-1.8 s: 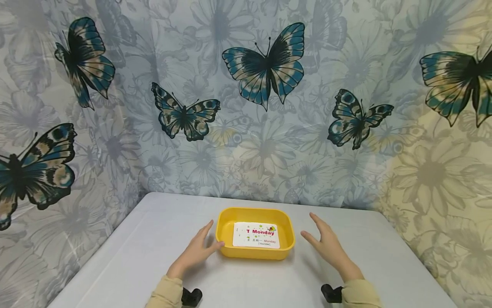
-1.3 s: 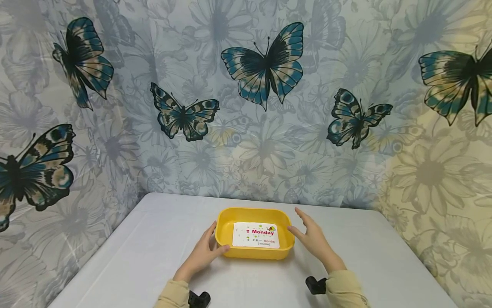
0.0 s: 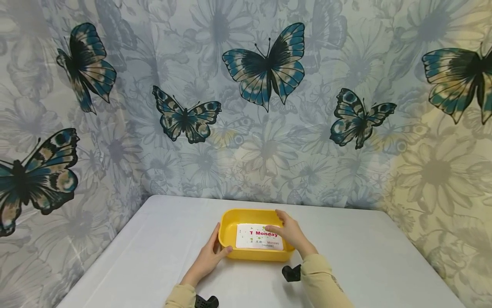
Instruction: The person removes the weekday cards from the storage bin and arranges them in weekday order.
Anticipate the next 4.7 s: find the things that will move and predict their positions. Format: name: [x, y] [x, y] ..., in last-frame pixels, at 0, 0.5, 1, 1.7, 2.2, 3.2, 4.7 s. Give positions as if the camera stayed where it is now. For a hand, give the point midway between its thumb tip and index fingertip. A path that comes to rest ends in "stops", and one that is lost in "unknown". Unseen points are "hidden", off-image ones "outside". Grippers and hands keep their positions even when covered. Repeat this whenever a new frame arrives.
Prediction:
Monday card: [264, 237] [264, 237] [264, 237] [264, 236] [267, 236] [265, 237] [280, 223]
right hand: [277, 219] [274, 224] [276, 227] [278, 231] [277, 237] [278, 232] [301, 213]

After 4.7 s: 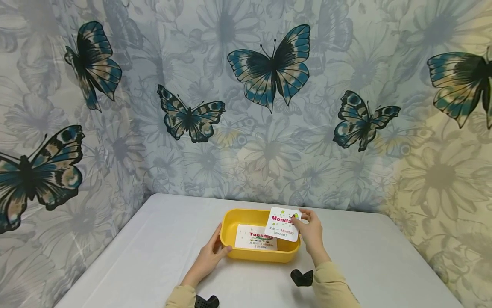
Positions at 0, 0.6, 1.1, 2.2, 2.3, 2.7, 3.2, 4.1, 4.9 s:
Monday card: [283, 224] [311, 226] [318, 237] [314, 245] stops
right hand: [303, 214] [333, 219] [339, 231] [330, 236] [330, 236] [330, 236] [330, 235] [312, 213] [280, 213]

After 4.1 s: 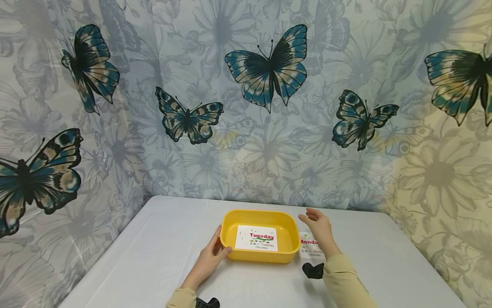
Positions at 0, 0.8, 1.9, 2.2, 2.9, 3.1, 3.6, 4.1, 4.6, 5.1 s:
Tuesday card: [261, 239] [261, 239] [261, 239] [261, 239] [261, 239] [262, 238] [263, 238] [265, 236] [266, 231] [268, 225]
right hand: [311, 213] [279, 214] [276, 228] [275, 230] [276, 236] [277, 237] [277, 237] [280, 231] [281, 221] [285, 215]

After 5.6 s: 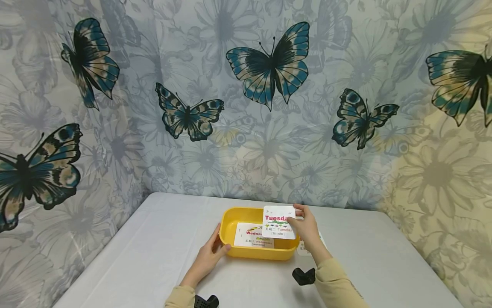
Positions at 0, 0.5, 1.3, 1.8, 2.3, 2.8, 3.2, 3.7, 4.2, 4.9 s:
Tuesday card: [278, 222] [310, 224] [343, 243] [342, 243] [340, 243] [340, 244] stops
right hand: [298, 212] [332, 215] [365, 234] [364, 234] [361, 234] [359, 238] [360, 238] [360, 237] [347, 221] [316, 207]

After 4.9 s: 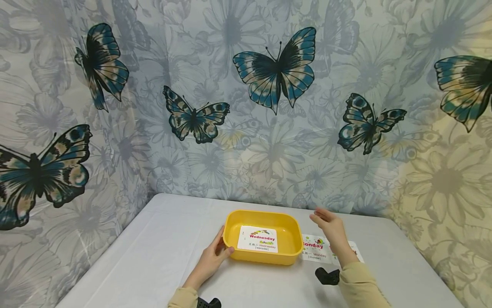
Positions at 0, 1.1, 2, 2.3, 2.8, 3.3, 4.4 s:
right hand: [321, 211] [280, 221] [278, 229] [276, 232] [276, 235] [277, 236] [280, 236]

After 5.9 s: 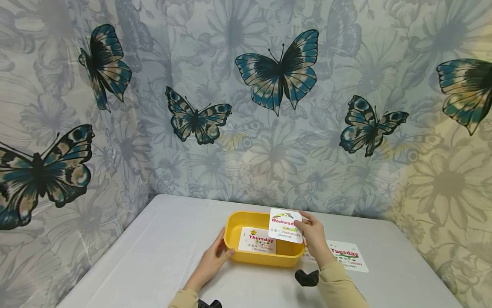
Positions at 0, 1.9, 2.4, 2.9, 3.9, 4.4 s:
Wednesday card: [286, 225] hidden [384, 255] [381, 256] [380, 261] [380, 262]

